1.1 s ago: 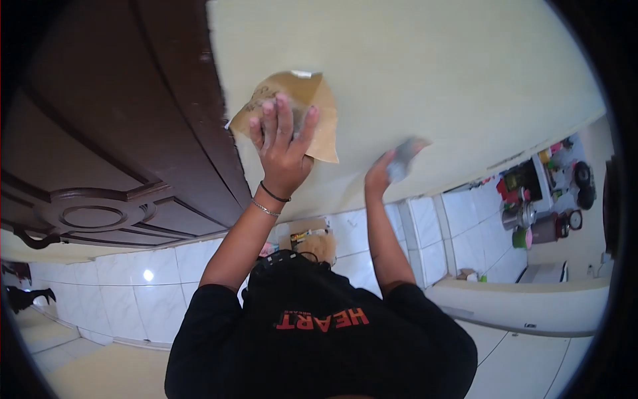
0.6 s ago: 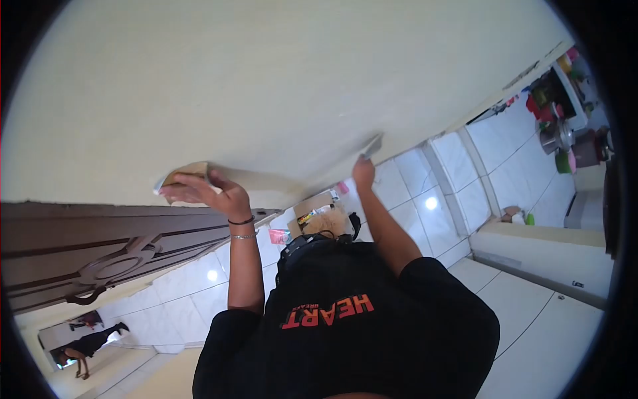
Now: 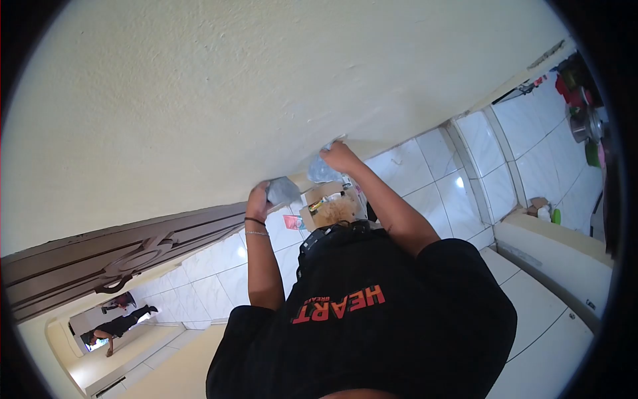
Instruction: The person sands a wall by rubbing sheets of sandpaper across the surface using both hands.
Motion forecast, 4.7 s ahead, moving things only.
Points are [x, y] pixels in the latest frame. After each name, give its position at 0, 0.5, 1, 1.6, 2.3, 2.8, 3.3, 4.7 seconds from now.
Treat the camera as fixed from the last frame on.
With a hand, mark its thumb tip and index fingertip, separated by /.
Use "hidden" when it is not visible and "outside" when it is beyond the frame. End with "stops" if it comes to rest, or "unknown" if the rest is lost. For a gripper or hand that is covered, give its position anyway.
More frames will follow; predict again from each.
large grey sandpaper sheet with tan backing: [282, 191] [248, 199] [232, 206] [248, 203] [308, 173] [317, 167] [287, 181] [262, 195]
small grey sandpaper sheet: [323, 167] [310, 175] [278, 182] [283, 175] [344, 154] [355, 151] [328, 164] [291, 174]
left hand: [267, 183]/[277, 182] [228, 200]/[238, 193] [214, 203]/[220, 200] [231, 195]/[239, 203] [291, 162]/[291, 178] [304, 156]/[299, 176] [269, 173]/[270, 187] [248, 187]/[251, 195]
right hand: [320, 152]/[323, 152] [300, 162]/[309, 161] [273, 176]/[284, 178] [276, 169]/[288, 161] [336, 148]/[348, 148] [350, 142]/[360, 141] [322, 157]/[333, 156] [284, 165]/[301, 162]

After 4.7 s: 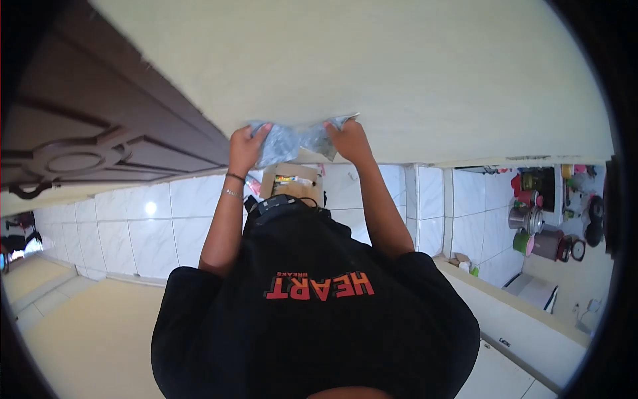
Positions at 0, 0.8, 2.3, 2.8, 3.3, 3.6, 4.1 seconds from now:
large grey sandpaper sheet with tan backing: [276, 143] [339, 141] [248, 148] [286, 146] [298, 147] [311, 140] [269, 140]
small grey sandpaper sheet: [321, 138] [361, 149] [298, 138] [342, 135] [362, 143] [349, 146] [316, 138]
left hand: [269, 127]/[261, 138] [334, 126]/[317, 139] [244, 128]/[234, 140] [284, 130]/[271, 143] [298, 128]/[287, 138] [305, 123]/[295, 131] [263, 120]/[255, 129]
right hand: [323, 126]/[334, 132] [359, 137]/[367, 143] [300, 129]/[311, 136] [344, 125]/[353, 135] [367, 133]/[373, 140] [355, 137]/[363, 140] [317, 128]/[328, 133]

